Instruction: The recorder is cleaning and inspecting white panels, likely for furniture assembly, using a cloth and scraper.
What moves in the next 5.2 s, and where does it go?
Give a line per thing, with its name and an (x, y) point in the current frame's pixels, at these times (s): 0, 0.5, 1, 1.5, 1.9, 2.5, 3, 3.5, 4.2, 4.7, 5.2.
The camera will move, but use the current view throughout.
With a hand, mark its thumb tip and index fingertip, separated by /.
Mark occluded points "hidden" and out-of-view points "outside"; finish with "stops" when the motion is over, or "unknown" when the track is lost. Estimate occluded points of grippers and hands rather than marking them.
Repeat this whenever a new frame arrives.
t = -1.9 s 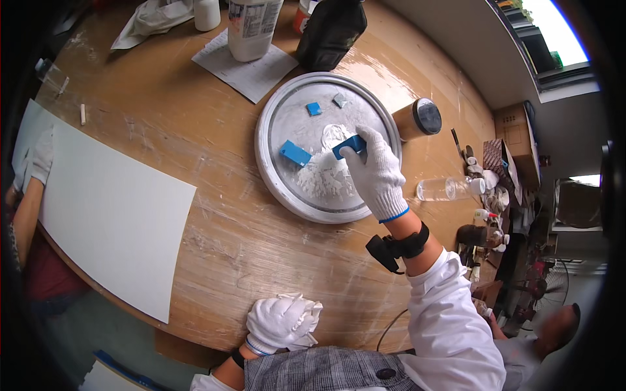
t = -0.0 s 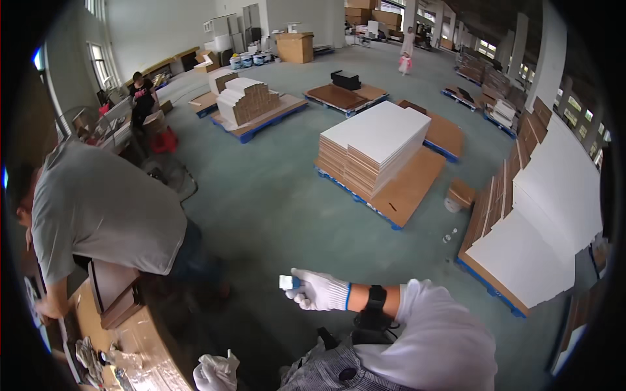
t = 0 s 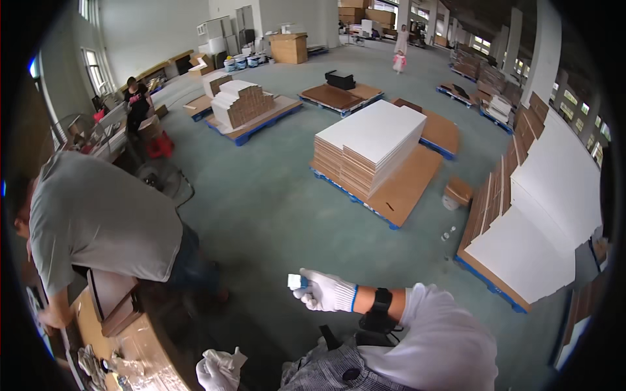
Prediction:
small blue scraper block: (298, 282) (404, 268) (467, 233) (473, 194) (478, 169) (476, 148) (465, 131) (444, 117) (429, 144) (425, 157) (427, 154)
crumpled white cloth: (228, 365) (321, 272) (391, 236) (421, 192) (437, 172) (446, 149) (444, 131) (447, 122) (439, 146) (432, 160) (434, 159)
left hand: (213, 361)/(216, 353) (322, 262)/(320, 263) (394, 228)/(390, 230) (425, 185)/(421, 188) (438, 167)/(434, 169) (444, 145)/(445, 147) (444, 127)/(443, 130) (446, 118)/(438, 117) (434, 144)/(431, 145) (428, 156)/(426, 158) (430, 154)/(429, 156)
right hand: (300, 270)/(295, 286) (408, 264)/(397, 269) (469, 230)/(461, 232) (473, 193)/(467, 193) (479, 169)/(475, 168) (476, 148)/(473, 147) (464, 131)/(462, 131) (444, 115)/(441, 120) (431, 141)/(432, 143) (424, 157)/(425, 160) (428, 155)/(428, 159)

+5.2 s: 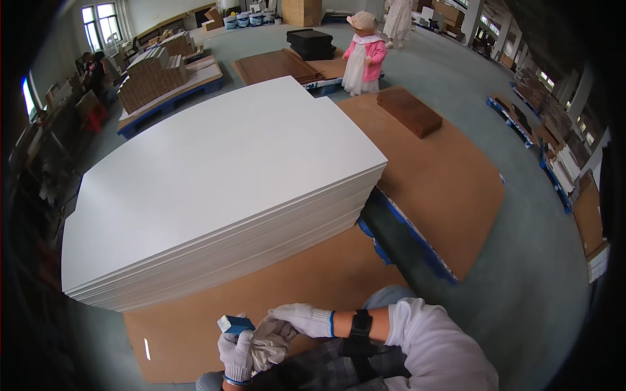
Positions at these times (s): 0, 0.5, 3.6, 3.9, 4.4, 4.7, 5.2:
small blue scraper block: (236, 325) (230, 312) outside outside hidden hidden hidden
crumpled white cloth: (269, 344) (255, 335) hidden hidden (348, 301) (351, 282) (378, 165)
left hand: (247, 330)/(249, 332) (241, 319)/(242, 320) outside outside outside outside (111, 304)/(110, 300)

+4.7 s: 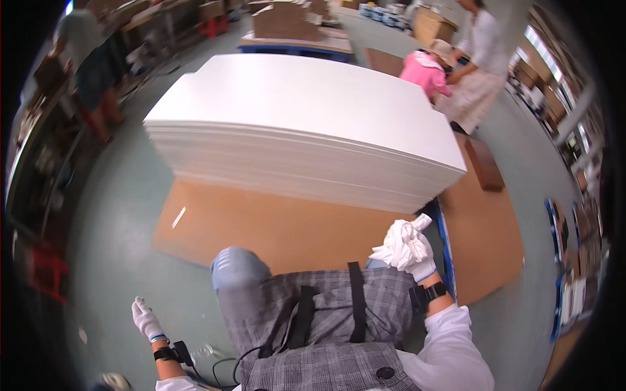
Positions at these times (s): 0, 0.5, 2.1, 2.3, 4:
crumpled white cloth: (403, 243) (458, 178) (405, 225) (409, 223) (444, 347)
long white panel: (313, 115) (313, 115) (339, 159) (338, 156) (354, 279)
left hand: (144, 294)/(148, 296) (207, 150)/(203, 149) (201, 160)/(211, 164) (185, 161)/(195, 162) (192, 292)/(199, 294)
right hand: (418, 233)/(406, 227) (466, 170)/(462, 167) (410, 203)/(411, 194) (404, 208)/(408, 192) (442, 336)/(444, 335)

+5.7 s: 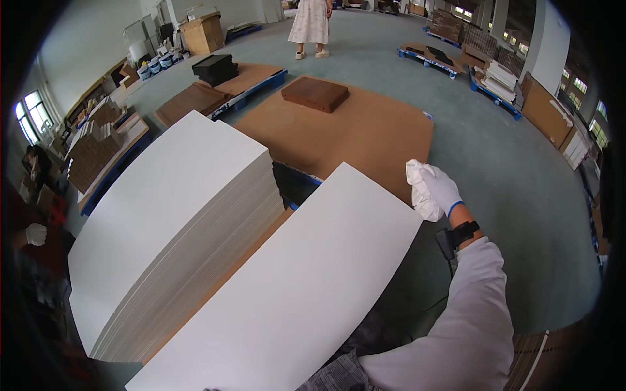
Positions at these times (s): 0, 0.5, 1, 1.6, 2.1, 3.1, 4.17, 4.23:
crumpled white cloth: (423, 192) (343, 295) (425, 187) (297, 248) (263, 318) (244, 343) (263, 325) (258, 326)
long white panel: (298, 288) (293, 293) (298, 290) (282, 294) (295, 286) (293, 282) (262, 322) (262, 322)
left hand: outside outside outside/(213, 390) outside outside outside (287, 349)/(263, 331) (290, 342)/(267, 324)
right hand: (421, 171)/(416, 169) (339, 303)/(332, 281) (427, 166)/(417, 165) (295, 266)/(282, 241) (266, 327)/(240, 308) (244, 367)/(217, 347) (249, 311)/(238, 306) (251, 306)/(241, 301)

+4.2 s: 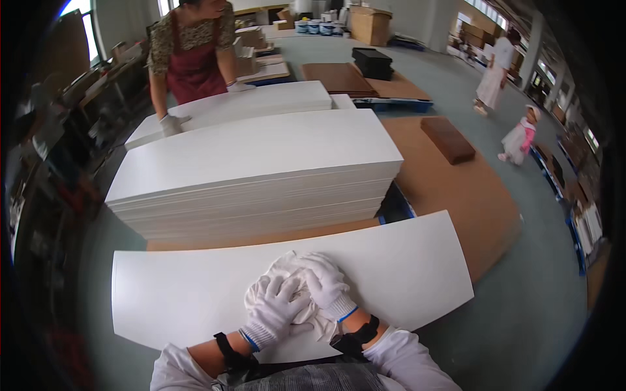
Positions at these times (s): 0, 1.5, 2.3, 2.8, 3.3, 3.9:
crumpled white cloth: (293, 293) (232, 337) (237, 336) (236, 332) (238, 333) (240, 340)
long white panel: (291, 291) (312, 286) (343, 290) (337, 285) stops
left hand: (308, 324)/(302, 297) (239, 354)/(233, 332) (238, 345)/(227, 338) (239, 345)/(230, 341) (237, 345)/(231, 343) (236, 350)/(232, 344)
right hand: (302, 274)/(297, 264) (271, 245)/(282, 252) (444, 334)/(447, 330) (434, 329)/(434, 329) (434, 326)/(435, 328) (432, 321)/(430, 320)

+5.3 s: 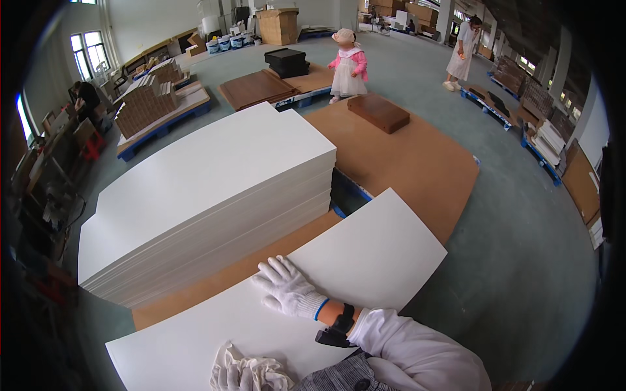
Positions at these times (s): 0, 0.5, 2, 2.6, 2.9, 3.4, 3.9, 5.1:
crumpled white cloth: (249, 371) (217, 379) (188, 378) (187, 374) (193, 383) (241, 343) (129, 357) outside
long white panel: (298, 303) (295, 309) (293, 306) (294, 308) (294, 309) (239, 342) (236, 343) (235, 325)
left hand: (265, 384)/(246, 369) (229, 390)/(212, 375) (196, 388)/(184, 378) (194, 389)/(182, 377) (198, 386)/(185, 377) (254, 350)/(242, 333) (134, 362)/(124, 359) outside/(205, 385)

